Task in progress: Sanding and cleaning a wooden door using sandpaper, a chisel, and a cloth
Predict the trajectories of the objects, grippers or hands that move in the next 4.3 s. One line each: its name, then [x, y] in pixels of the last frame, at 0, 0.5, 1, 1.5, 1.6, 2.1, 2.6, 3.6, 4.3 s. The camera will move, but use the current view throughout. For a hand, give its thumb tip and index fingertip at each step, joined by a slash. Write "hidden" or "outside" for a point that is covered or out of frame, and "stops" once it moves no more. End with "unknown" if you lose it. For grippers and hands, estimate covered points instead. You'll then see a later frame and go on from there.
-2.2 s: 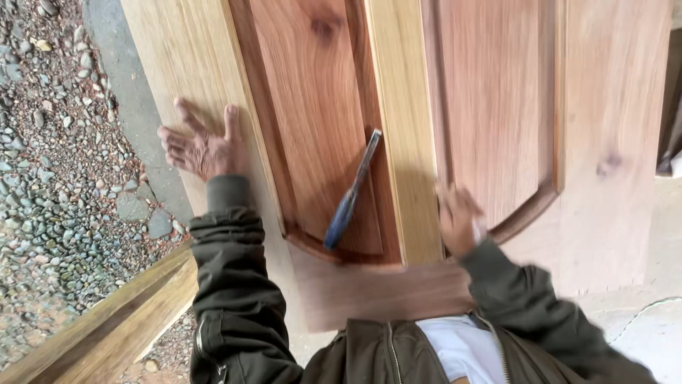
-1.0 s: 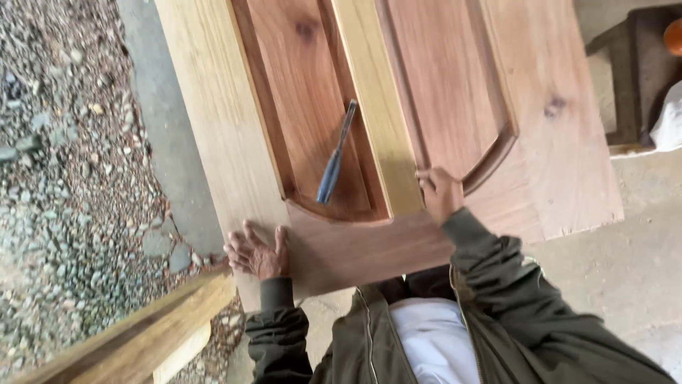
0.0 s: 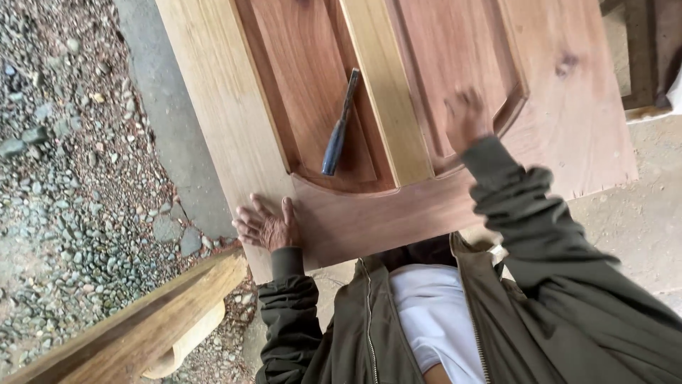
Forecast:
folded piece of sandpaper: [458, 134] [497, 114] [541, 92] [514, 76] [516, 75] [513, 62] [511, 53] [506, 35] [500, 15]
left hand: [287, 196]/[251, 197] [287, 197]/[250, 196] [281, 189]/[248, 188] [296, 179]/[263, 172] [297, 177]/[263, 171] stops
right hand: [447, 102]/[447, 105] [441, 132]/[433, 123] [546, 96]/[540, 84] [518, 80]/[513, 74] [522, 79]/[520, 73] [514, 62]/[518, 66] [520, 53]/[513, 53] [519, 37]/[517, 43] [510, 18]/[508, 25]

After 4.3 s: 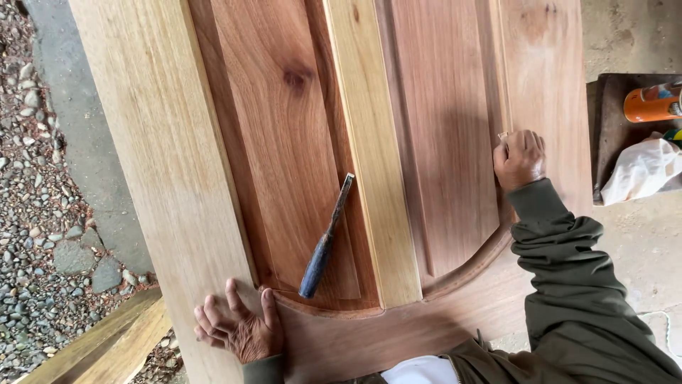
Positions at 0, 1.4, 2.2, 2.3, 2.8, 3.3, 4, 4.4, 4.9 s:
folded piece of sandpaper: [503, 138] hidden [510, 203] [509, 209] [540, 186] [499, 183] [509, 180] [510, 173] [504, 150]
right hand: [512, 142]/[510, 150] [515, 199]/[507, 191] [516, 198]/[514, 201] [517, 212]/[513, 217] [524, 186]/[536, 178] [503, 196]/[511, 190] [515, 203]/[523, 197] [523, 196]/[525, 193] [508, 174]/[522, 155]

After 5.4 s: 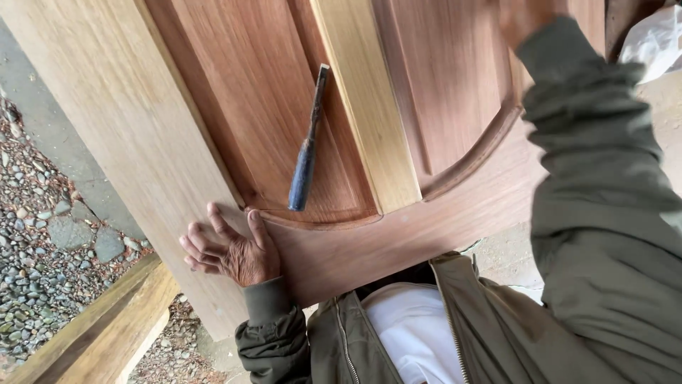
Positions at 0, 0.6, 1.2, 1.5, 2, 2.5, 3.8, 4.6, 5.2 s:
folded piece of sandpaper: [509, 54] [519, 81] [502, 86] [501, 72] [514, 96] [454, 120] [386, 300] [517, 247] [338, 260]
left hand: [258, 212]/[212, 208] [255, 214]/[210, 210] [262, 215]/[215, 209] [261, 214]/[213, 209] [415, 182]/[405, 155] [398, 98]/[382, 61] [383, 288]/[381, 281] [283, 271]/[242, 247] [226, 310]/[189, 293]
right hand: [511, 50]/[520, 39] [517, 95]/[529, 97] [500, 108]/[505, 104] [495, 80]/[506, 77] [513, 100]/[512, 101] [454, 117]/[442, 108] [393, 304]/[409, 270] [524, 247]/[508, 227] [340, 273]/[331, 260]

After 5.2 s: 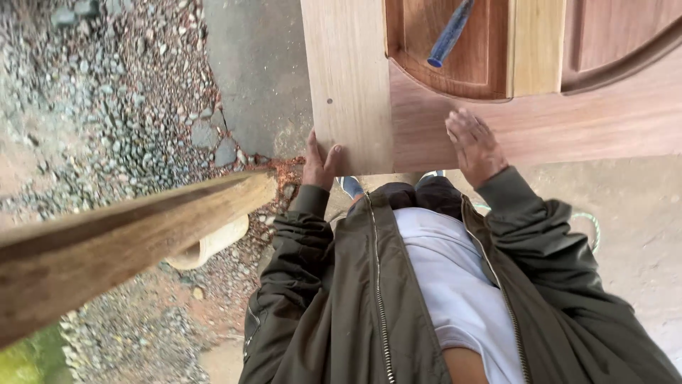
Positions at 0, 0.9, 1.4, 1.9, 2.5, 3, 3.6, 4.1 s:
blue-handled chisel: [458, 21] [458, 21] [458, 21] outside outside outside outside outside
folded piece of sandpaper: [453, 123] [444, 112] [455, 107] [460, 115] [438, 124] [405, 97] outside [345, 42]
left hand: [339, 145]/[314, 127] [331, 137]/[308, 152] [411, 85]/[416, 37] [440, 31]/outside outside outside outside [354, 29]/[347, 32]
right hand: [450, 137]/[446, 123] [435, 111]/[440, 106] [434, 107]/[471, 97] [443, 107]/[492, 101] [459, 126]/[462, 121] [412, 105]/[430, 101] outside [359, 36]/[360, 41]

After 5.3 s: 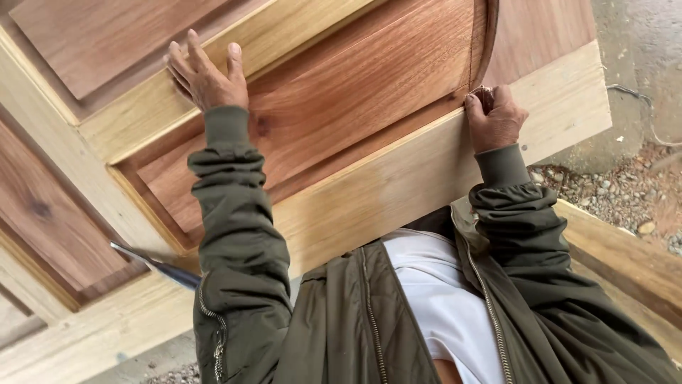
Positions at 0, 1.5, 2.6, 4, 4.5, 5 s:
folded piece of sandpaper: [485, 98] [507, 11] outside [492, 44] outside [517, 62]
left hand: [230, 44]/[189, 33] [230, 27]/[190, 23] [227, 26]/[185, 19] [231, 25]/[191, 21] stops
right hand: [471, 96]/[486, 101] [500, 7]/[508, 20] outside [490, 47]/[495, 54] outside [498, 63]/[504, 70]

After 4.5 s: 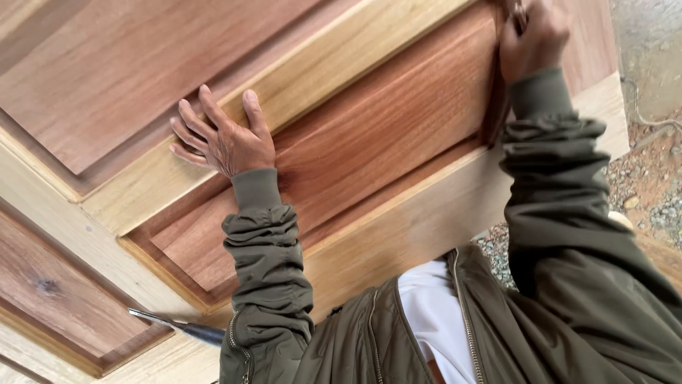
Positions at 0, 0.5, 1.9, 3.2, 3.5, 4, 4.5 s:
folded piece of sandpaper: [519, 16] [551, 109] hidden hidden hidden hidden hidden
right hand: [521, 18]/[530, 29] [529, 108]/[537, 118] [500, 131]/[510, 133] [522, 72]/[518, 90] [530, 36]/[533, 52] [501, 118]/[503, 125] [509, 127]/[506, 131]

